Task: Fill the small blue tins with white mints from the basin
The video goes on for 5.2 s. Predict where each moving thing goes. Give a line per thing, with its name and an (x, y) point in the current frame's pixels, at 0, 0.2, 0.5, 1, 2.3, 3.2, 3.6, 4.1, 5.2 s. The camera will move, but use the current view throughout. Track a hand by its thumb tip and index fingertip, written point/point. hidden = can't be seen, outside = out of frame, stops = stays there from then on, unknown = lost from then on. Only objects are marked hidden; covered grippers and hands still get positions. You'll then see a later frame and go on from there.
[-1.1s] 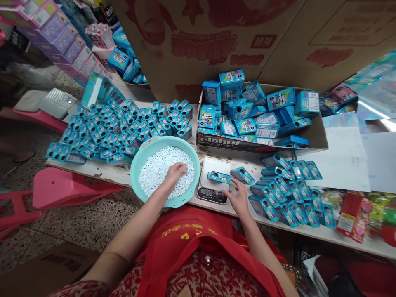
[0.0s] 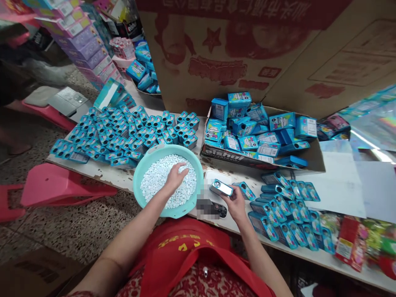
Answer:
small blue tin: (223, 188) (223, 190) (222, 189) (179, 159) (124, 171) stops
small blue tin: (246, 191) (246, 191) (243, 190) (241, 191) (225, 188) (198, 186) (199, 185) (225, 189) (224, 190)
left hand: (189, 168)/(188, 165) (192, 169)/(192, 167) (207, 174)/(208, 168) (178, 168)/(172, 154) (164, 167)/(164, 165) (180, 156)/(181, 167) (183, 154)/(183, 168) (181, 174)/(181, 174) (176, 175)/(175, 174)
right hand: (221, 192)/(228, 187) (222, 194)/(227, 188) (235, 196)/(247, 186) (235, 192)/(242, 185) (231, 200)/(235, 188) (197, 191)/(200, 183) (195, 190)/(199, 182) (226, 192)/(229, 188) (237, 209)/(239, 206)

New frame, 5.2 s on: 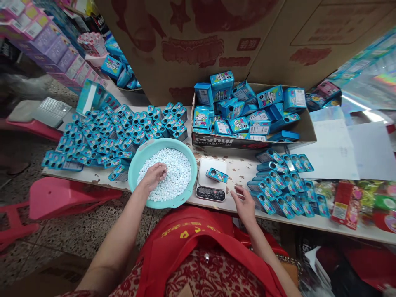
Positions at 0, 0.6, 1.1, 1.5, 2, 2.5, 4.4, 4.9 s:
small blue tin: (217, 175) (217, 175) (203, 167) (203, 170) (217, 175) (216, 174) hidden (99, 172)
small blue tin: (264, 203) (264, 203) (264, 203) (264, 203) (264, 203) (264, 203) (217, 175) (219, 175)
left hand: (167, 168)/(167, 168) (180, 168)/(182, 167) (179, 152)/(190, 153) (177, 156)/(179, 157) (175, 165)/(177, 166) (173, 165)/(173, 162) unknown
right hand: (232, 191)/(234, 187) (225, 189)/(231, 180) (202, 175)/(206, 166) (200, 176)/(205, 168) (215, 179)/(220, 171) (235, 185)/(237, 183) (214, 175)/(219, 173) (238, 181)/(241, 175)

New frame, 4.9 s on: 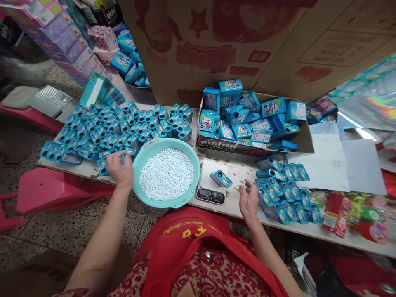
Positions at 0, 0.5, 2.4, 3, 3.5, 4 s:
small blue tin: (222, 178) (222, 178) hidden (94, 168) stops
small blue tin: (265, 198) (265, 198) (259, 193) (217, 174) stops
left hand: (129, 156)/(128, 153) (183, 169)/(185, 169) unknown
right hand: (241, 186)/(243, 181) (234, 194)/(239, 190) (257, 193)/(259, 194) (213, 174)/(220, 167) (243, 187)/(245, 186) (230, 190)/(232, 181)

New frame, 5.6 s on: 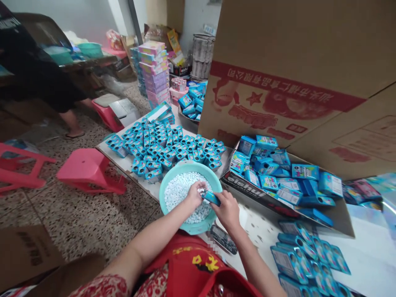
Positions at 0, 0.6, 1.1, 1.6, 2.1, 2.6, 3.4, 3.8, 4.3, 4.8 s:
small blue tin: (211, 197) (219, 199) (228, 202) (240, 220) (239, 219) (239, 219) (239, 213) (237, 211) (237, 212) (241, 214)
left hand: (200, 180)/(203, 181) (206, 180)/(209, 182) (211, 181)/(213, 184) (207, 182)/(209, 183) (201, 182)/(204, 183) (204, 186)/(205, 187) (226, 184)/(234, 190) (228, 188)/(231, 192) (231, 192)/(232, 194) (233, 192)/(235, 194)
right hand: (214, 200)/(213, 193) (220, 203)/(221, 195) (231, 208)/(235, 202) (240, 222)/(246, 221) (282, 253)/(291, 255) (284, 255)/(290, 255) (241, 217)/(246, 213) (239, 215)/(243, 212) (239, 216)/(243, 214) (243, 218)/(247, 217)

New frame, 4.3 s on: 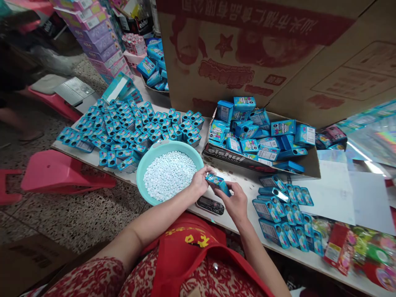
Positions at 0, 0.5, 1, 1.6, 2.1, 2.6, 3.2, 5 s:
small blue tin: (218, 183) (221, 185) (222, 185) (223, 188) (221, 187) (221, 187) (221, 187) (173, 130)
left hand: (209, 166)/(210, 168) (211, 166)/(213, 168) (217, 172)/(216, 169) (201, 164)/(203, 164) (191, 165)/(193, 163) (188, 166)/(190, 166) (216, 181)/(213, 183) (175, 135)/(174, 137)
right hand: (218, 188)/(222, 185) (221, 190)/(226, 187) (223, 191)/(227, 186) (222, 193)/(227, 189) (227, 200)/(234, 192) (235, 208)/(236, 206) (232, 208)/(234, 207) (268, 205)/(273, 205)

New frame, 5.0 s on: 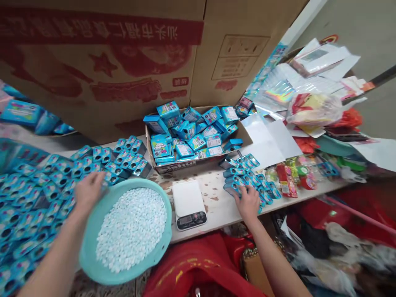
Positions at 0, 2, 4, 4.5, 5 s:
small blue tin: (233, 188) (209, 190) (87, 230) (95, 232) (95, 232)
small blue tin: hidden (240, 186) (235, 184) (227, 183) (209, 190)
left hand: (113, 181)/(114, 183) (198, 199)/(192, 195) (95, 224)/(79, 227) (114, 224)/(101, 219) (159, 209)/(159, 204)
right hand: (235, 191)/(238, 187) (226, 194)/(220, 199) (236, 181)/(241, 182) (230, 185)/(229, 184) (217, 191)/(218, 181)

